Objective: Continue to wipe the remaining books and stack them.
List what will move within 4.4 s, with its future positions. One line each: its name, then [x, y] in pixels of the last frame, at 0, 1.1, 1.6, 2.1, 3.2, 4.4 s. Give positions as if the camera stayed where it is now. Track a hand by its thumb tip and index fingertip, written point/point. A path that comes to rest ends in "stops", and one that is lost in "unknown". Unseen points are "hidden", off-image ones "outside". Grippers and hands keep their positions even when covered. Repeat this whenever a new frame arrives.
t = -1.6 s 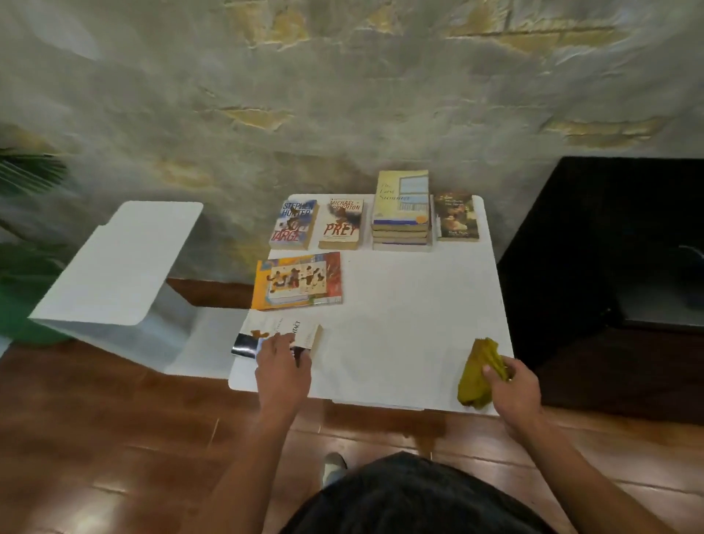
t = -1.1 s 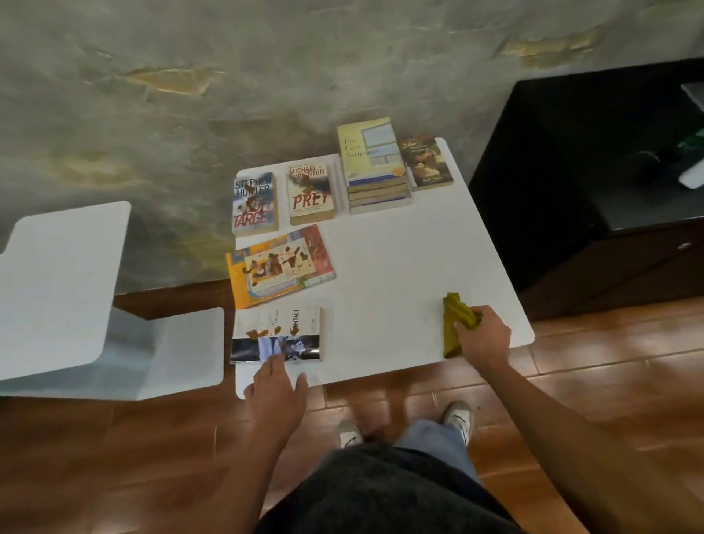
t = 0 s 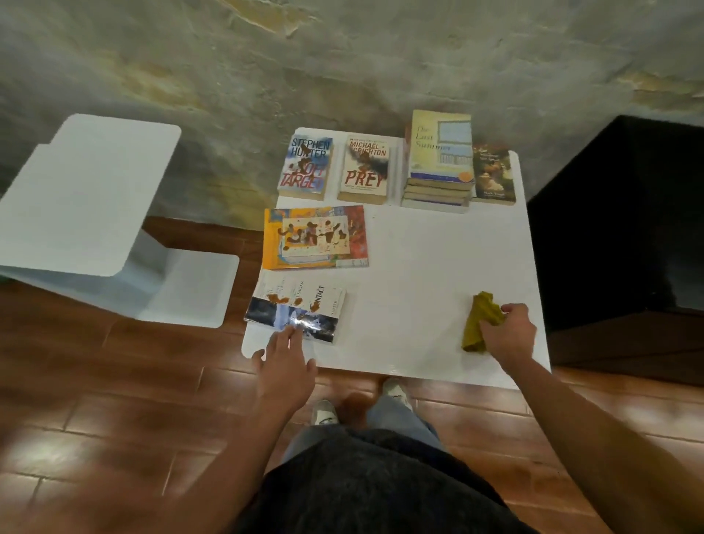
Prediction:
yellow-green cloth: [481, 320] [384, 328] [363, 302] [338, 311] [324, 316] [336, 300]
left hand: [314, 353]/[298, 322] [322, 357]/[306, 371] [281, 349]/[297, 353] [283, 352]/[299, 353] [279, 340]/[293, 345] [279, 340]/[289, 345]
right hand: [484, 321]/[504, 311] [383, 323]/[375, 307] [354, 297]/[344, 287] [335, 320]/[323, 306] [322, 328]/[314, 311] [330, 306]/[326, 290]

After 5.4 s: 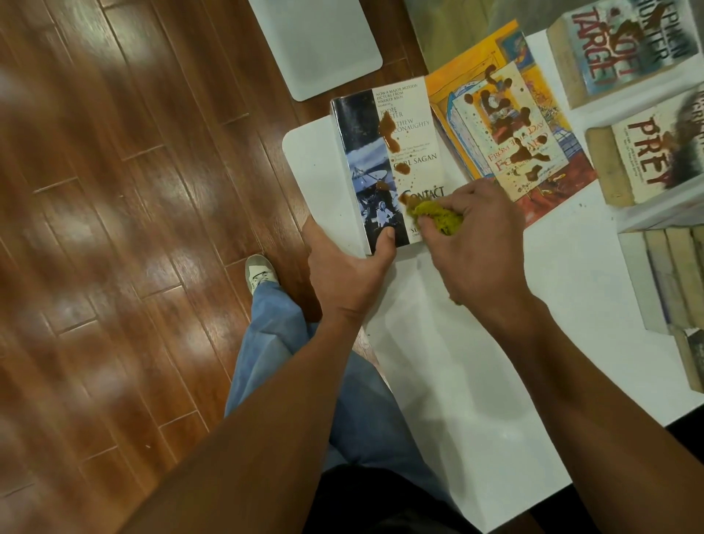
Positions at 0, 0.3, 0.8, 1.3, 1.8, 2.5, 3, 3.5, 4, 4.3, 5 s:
yellow-green cloth: [436, 216] [430, 220] [432, 212] [418, 212] [425, 204] [437, 184] [441, 172] [434, 169] [427, 165] [428, 158] [385, 184]
right hand: [423, 209]/[438, 191] [420, 211]/[434, 188] [422, 201]/[439, 178] [408, 201]/[423, 177] [409, 204]/[426, 174] [415, 181]/[429, 166] [418, 168]/[434, 156] [416, 162]/[432, 148] [408, 155]/[425, 144] [405, 148]/[419, 138] [367, 182]/[381, 178]

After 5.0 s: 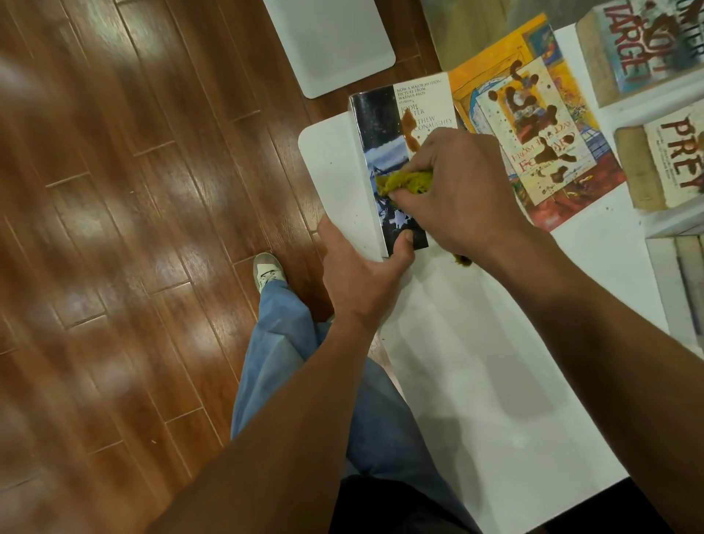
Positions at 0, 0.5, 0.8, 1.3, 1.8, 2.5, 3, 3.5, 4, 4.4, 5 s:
yellow-green cloth: [405, 183] [395, 157] [389, 158] [414, 197] [412, 197] [437, 191] [441, 160] [449, 145] [450, 137] [438, 153] [447, 134]
left hand: [408, 233]/[348, 212] [409, 232]/[349, 210] [407, 233]/[347, 214] [380, 217]/[340, 214] stops
right hand: [386, 180]/[400, 176] [374, 154]/[389, 137] [366, 152]/[381, 135] [390, 191]/[404, 171] [390, 189]/[406, 176] [415, 186]/[430, 171] [418, 158]/[435, 137] [421, 144]/[438, 127] [423, 136]/[436, 124] [415, 147]/[427, 131] [421, 126]/[439, 109]

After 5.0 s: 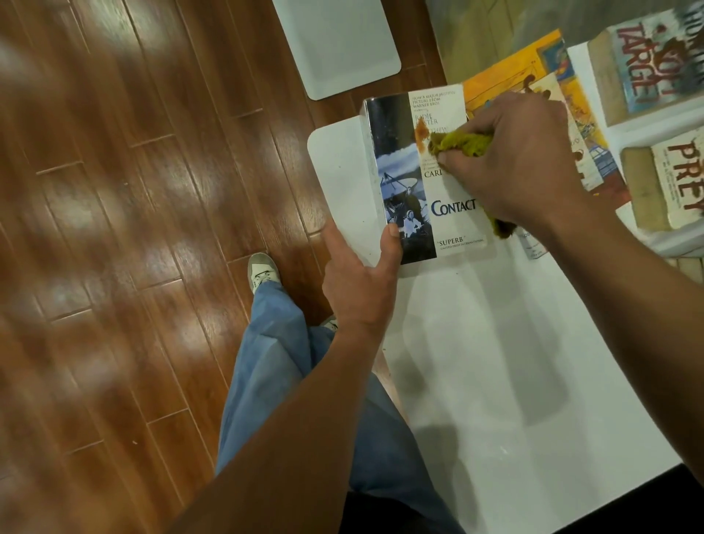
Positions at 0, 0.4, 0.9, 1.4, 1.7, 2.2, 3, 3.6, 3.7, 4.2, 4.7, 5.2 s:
yellow-green cloth: [461, 144] [464, 142] [465, 140] [460, 142] [445, 156] [447, 152] [450, 131] [452, 109] [441, 124] [426, 121] [399, 136] [398, 111]
right hand: [436, 135]/[454, 118] [435, 137]/[450, 125] [437, 134]/[449, 123] [434, 136]/[444, 125] [424, 144]/[434, 129] [425, 140]/[433, 126] [426, 123]/[435, 108] [428, 105]/[438, 88] [422, 117]/[431, 99] [409, 114]/[413, 103] [380, 133]/[380, 119] [377, 114]/[374, 102]

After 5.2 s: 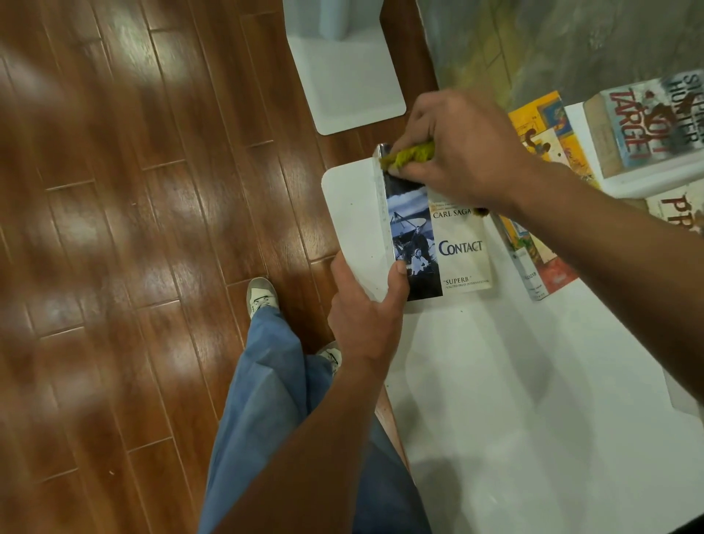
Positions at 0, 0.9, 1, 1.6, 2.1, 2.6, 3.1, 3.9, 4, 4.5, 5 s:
yellow-green cloth: [409, 155] [414, 144] [414, 143] [429, 132] [403, 147] [412, 198] [422, 244] [410, 243] [408, 261] [433, 321] [396, 261]
left hand: [401, 262]/[357, 245] [399, 262]/[358, 247] [400, 261]/[359, 248] [401, 261]/[358, 247] [394, 262]/[357, 253] [363, 263]/[358, 255] [351, 264]/[361, 253] [354, 265]/[353, 243] [354, 265]/[352, 243] [354, 269]/[356, 248] [344, 269]/[367, 259]
right hand: [389, 157]/[387, 146] [388, 155]/[387, 137] [389, 153]/[388, 136] [418, 136]/[421, 104] [401, 162]/[398, 128] [412, 210]/[410, 179] [427, 262]/[421, 231] [416, 260]/[414, 228] [419, 282]/[411, 250] [448, 339]/[436, 315] [401, 277]/[408, 261]

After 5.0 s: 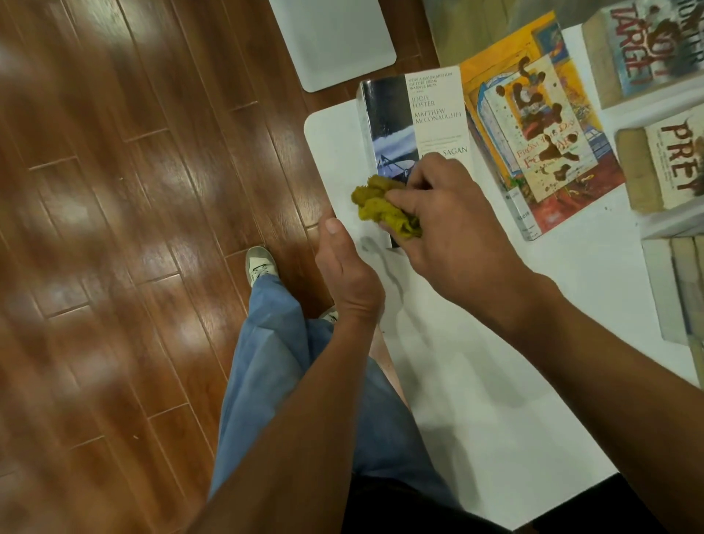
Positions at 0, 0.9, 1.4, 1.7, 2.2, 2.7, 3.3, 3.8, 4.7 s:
yellow-green cloth: [385, 207] [500, 98] [407, 90] [418, 136] [434, 219] [486, 188] [451, 67] [443, 86] [487, 296]
left hand: [332, 218]/[357, 209] [396, 190]/[355, 204] [392, 192]/[364, 202] [374, 195]/[352, 200] [364, 195]/[349, 200] [367, 196]/[351, 203] [398, 194]/[352, 197] [388, 198]/[352, 201] [389, 196]/[325, 192]
right hand: [391, 224]/[398, 206] [489, 113]/[494, 68] [419, 102]/[410, 71] [429, 146]/[420, 116] [448, 231]/[432, 202] [478, 188]/[474, 168] [439, 69]/[457, 40] [442, 104]/[444, 68] [488, 302]/[482, 283]

